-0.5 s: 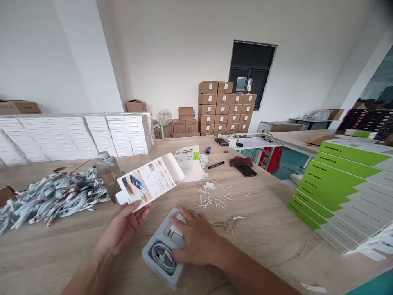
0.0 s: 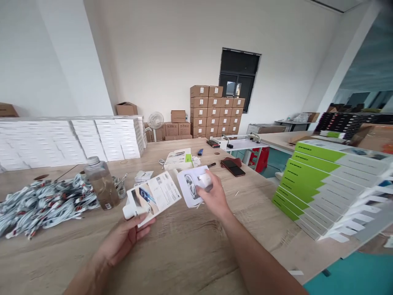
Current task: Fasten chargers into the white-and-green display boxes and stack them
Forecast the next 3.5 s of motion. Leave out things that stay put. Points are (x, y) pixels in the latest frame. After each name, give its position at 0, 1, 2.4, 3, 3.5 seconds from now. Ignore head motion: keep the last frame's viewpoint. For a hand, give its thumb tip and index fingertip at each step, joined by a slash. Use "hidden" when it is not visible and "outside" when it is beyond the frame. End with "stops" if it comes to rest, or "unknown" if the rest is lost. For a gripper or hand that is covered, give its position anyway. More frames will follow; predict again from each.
white printed charger box: (155, 197) (164, 199) (157, 255) (161, 259) (156, 255)
plastic tray with charger and cable: (195, 185) (183, 180) hidden hidden hidden
left hand: (147, 215)/(148, 206) (155, 219)/(161, 205) (160, 219)/(162, 213) (164, 222)/(165, 207) (158, 218)/(160, 210)
right hand: (198, 188)/(204, 171) (190, 191)/(197, 174) (178, 209)/(177, 210) (173, 220)/(175, 222) (176, 213)/(175, 217)

